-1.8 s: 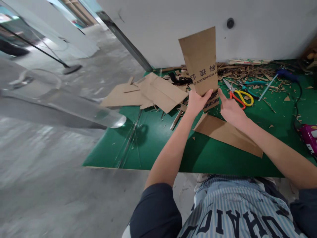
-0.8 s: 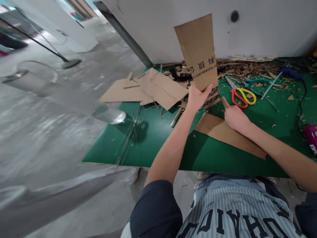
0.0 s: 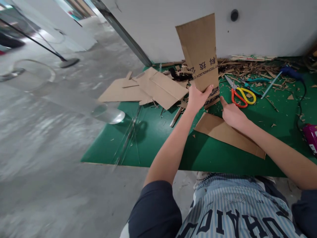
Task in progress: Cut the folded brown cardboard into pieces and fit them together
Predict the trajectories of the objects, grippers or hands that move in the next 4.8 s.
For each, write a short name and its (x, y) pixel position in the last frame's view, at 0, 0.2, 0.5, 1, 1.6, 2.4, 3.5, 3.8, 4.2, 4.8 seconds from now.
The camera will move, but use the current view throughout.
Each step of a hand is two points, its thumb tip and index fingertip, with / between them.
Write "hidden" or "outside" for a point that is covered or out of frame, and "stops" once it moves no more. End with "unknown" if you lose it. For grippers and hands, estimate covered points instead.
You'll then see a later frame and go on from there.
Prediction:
cardboard strip with small black print: (201, 58) (202, 57) (199, 57) (199, 59) (202, 59) (202, 58) (172, 63) (186, 59) (197, 61) (197, 61)
left hand: (213, 84)/(210, 80) (214, 84)/(210, 80) (214, 84)/(208, 81) (212, 84)/(208, 81) (213, 84)/(207, 81) (213, 84)/(208, 82) (194, 76)/(190, 73) (205, 82)/(199, 81) (209, 86)/(206, 87) (208, 87)/(205, 86)
right hand: (226, 111)/(222, 96) (227, 112)/(222, 96) (229, 115)/(223, 102) (230, 114)/(223, 100) (231, 112)/(222, 99) (232, 113)/(222, 102) (233, 89)/(228, 79) (227, 104)/(224, 91) (227, 113)/(220, 97) (230, 117)/(220, 104)

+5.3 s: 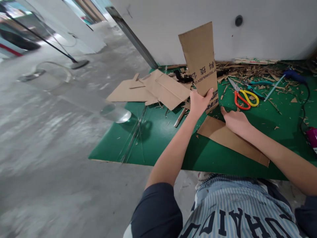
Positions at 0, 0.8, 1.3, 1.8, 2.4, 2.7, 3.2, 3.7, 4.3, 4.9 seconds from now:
cardboard strip with small black print: (201, 64) (194, 64) (163, 63) (241, 120) (246, 146) (249, 154) (176, 19) (212, 50) (220, 59) (208, 48)
cardboard strip with bold lettering and white label: (233, 140) (233, 140) (233, 140) (233, 140) (248, 138) (257, 142) (200, 29) (217, 49) (222, 58) (212, 48)
red utility knife: hidden hidden hidden (247, 93) (254, 83) (244, 95) (242, 100) (247, 94) (247, 91) hidden
left hand: (213, 89)/(209, 88) (209, 87)/(205, 87) (195, 80)/(192, 80) (221, 114)/(225, 114) (234, 153)/(249, 134) (237, 159)/(251, 140) (182, 8)/(209, 14) (214, 44)/(217, 54) (225, 60)/(215, 60) (212, 45)/(210, 55)
right hand: (231, 118)/(223, 107) (233, 119)/(225, 106) (234, 116)/(225, 105) (248, 97)/(250, 95) (254, 87)/(258, 84) (250, 99)/(253, 99) (245, 103)/(250, 103) (252, 98)/(249, 96) (254, 102)/(248, 88) (221, 84)/(218, 77)

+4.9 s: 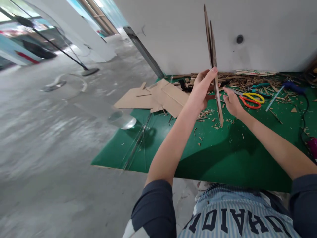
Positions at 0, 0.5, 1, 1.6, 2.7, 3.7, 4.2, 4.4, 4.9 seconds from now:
cardboard strip with small black print: (212, 65) (227, 71) (220, 70) (224, 78) (228, 79) (222, 77) (223, 76) (223, 78) (226, 80)
cardboard strip with bold lettering and white label: (215, 66) (236, 81) (245, 76) (251, 77) (250, 81) (245, 84) (250, 78) (250, 74) (247, 78)
left hand: (216, 63)/(214, 70) (230, 79)/(228, 79) (226, 95)/(223, 84) (229, 97)/(232, 83) (236, 92)/(232, 83) (235, 88)/(230, 83) (234, 88)/(227, 82) (233, 88)/(228, 83) (237, 91)/(233, 83)
right hand: (223, 95)/(220, 88) (232, 111)/(228, 88) (242, 98)/(237, 90) (246, 98)/(242, 94) (241, 98)/(235, 87) (248, 89)/(243, 88) (251, 85)/(253, 83) (251, 86)/(253, 84) (248, 89)/(249, 87)

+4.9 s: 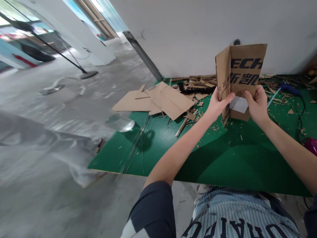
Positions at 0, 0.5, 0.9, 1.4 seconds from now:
cardboard strip with bold lettering and white label: (244, 81) (247, 81) (249, 81) (252, 82)
right hand: (245, 91)/(247, 89) (246, 92)/(247, 88) (245, 94)/(245, 85) (240, 97)/(240, 92)

